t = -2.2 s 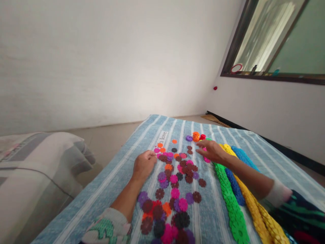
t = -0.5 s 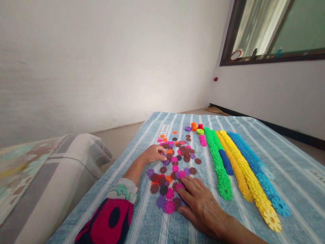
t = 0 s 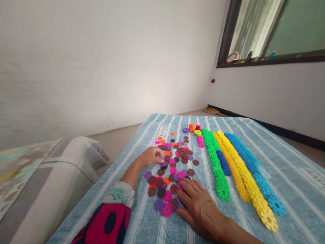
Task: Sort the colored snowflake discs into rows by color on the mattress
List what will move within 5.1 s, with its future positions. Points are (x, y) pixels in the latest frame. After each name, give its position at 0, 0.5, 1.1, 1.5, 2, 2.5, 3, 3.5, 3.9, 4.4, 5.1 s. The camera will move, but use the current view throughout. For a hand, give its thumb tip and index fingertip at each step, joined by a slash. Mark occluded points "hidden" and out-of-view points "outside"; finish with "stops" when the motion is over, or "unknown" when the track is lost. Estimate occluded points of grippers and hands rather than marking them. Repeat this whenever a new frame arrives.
right hand: (177, 212)/(175, 194) (177, 211)/(177, 196) (177, 211)/(178, 196) (177, 210)/(179, 197) (179, 210)/(181, 203) (173, 224)/(171, 208) (171, 215)/(170, 208) (175, 186)/(174, 192) (184, 174)/(184, 179) (183, 178)/(183, 178) (185, 178)/(188, 178)

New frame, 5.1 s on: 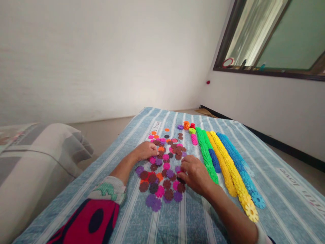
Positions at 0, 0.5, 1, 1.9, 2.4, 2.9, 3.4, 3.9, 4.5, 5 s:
pink snowflake disc: (180, 171) (185, 170) (186, 168) (194, 141) (195, 143) stops
pink snowflake disc: (176, 185) (176, 185) (176, 185) (176, 185) (176, 185) (176, 185) (176, 185) (176, 186) (176, 189) (174, 174)
right hand: (179, 174)/(181, 174) (185, 173)/(187, 171) (192, 167)/(189, 169) (195, 142)/(197, 142) (202, 139)/(201, 140) (190, 170)/(186, 172) (183, 175)/(183, 178) (177, 186)/(179, 186) (181, 187)/(179, 191) (175, 172)/(176, 176)

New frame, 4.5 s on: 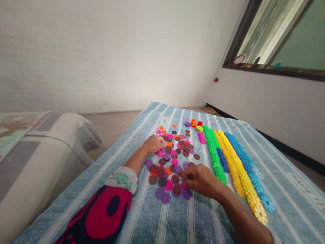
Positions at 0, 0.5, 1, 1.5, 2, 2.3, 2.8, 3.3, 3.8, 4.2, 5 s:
pink snowflake disc: (184, 184) (182, 169) (175, 163) (174, 163) (176, 164) (179, 165) (194, 147) (202, 139) (202, 140) (204, 142) (204, 142)
right hand: (189, 182)/(186, 186) (183, 167)/(184, 171) (177, 160)/(175, 160) (177, 164)/(172, 161) (179, 165)/(178, 163) (183, 166)/(184, 166) (196, 148)/(195, 150) (207, 142)/(203, 142) (205, 141)/(204, 142) (208, 138)/(206, 138) (183, 169)/(187, 177)

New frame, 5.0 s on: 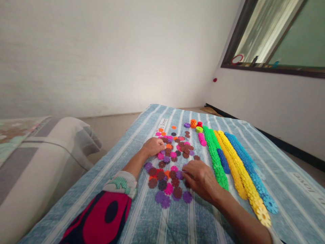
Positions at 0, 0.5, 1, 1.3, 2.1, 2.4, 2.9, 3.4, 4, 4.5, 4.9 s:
pink snowflake disc: (174, 169) (173, 170) (174, 169) (176, 171) hidden hidden hidden hidden (173, 180) (176, 181) (176, 176)
pink snowflake disc: (169, 188) (169, 188) (169, 188) (169, 188) (168, 191) (168, 190) (167, 187) (168, 180) (170, 175) stops
right hand: (184, 172)/(187, 180) (175, 169)/(177, 174) (176, 171)/(175, 172) (179, 170)/(177, 169) (170, 191)/(172, 188) (172, 190)/(172, 188) (170, 187)/(173, 189) (171, 180)/(174, 183) (172, 174)/(175, 177) (182, 174)/(182, 176) (180, 174)/(174, 173)

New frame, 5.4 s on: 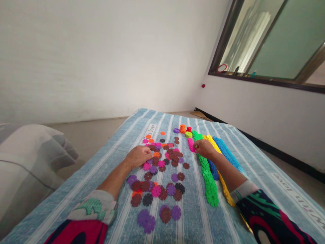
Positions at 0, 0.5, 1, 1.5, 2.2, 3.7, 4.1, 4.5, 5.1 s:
pink snowflake disc: (156, 190) (156, 190) (156, 190) (156, 190) (156, 190) (167, 192) (168, 191) stops
right hand: (199, 149)/(193, 149) (197, 149)/(191, 149) (182, 166)/(179, 166) (163, 206)/(164, 205) (158, 220)/(162, 214) (159, 224)/(159, 202) (164, 214)/(162, 198) (166, 211)/(164, 198) (161, 214)/(160, 197)

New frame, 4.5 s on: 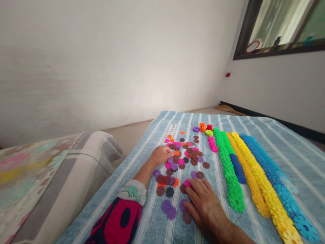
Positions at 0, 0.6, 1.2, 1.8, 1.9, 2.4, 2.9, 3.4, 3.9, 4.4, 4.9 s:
pink snowflake disc: (188, 183) (187, 184) (187, 181) (181, 163) (180, 163) (181, 161) (197, 154) (212, 148) (214, 150) stops
right hand: (185, 201)/(183, 190) (181, 204)/(180, 189) (187, 183)/(187, 185) (182, 161)/(181, 166) (182, 161)/(181, 166) (180, 164)/(181, 163) unknown

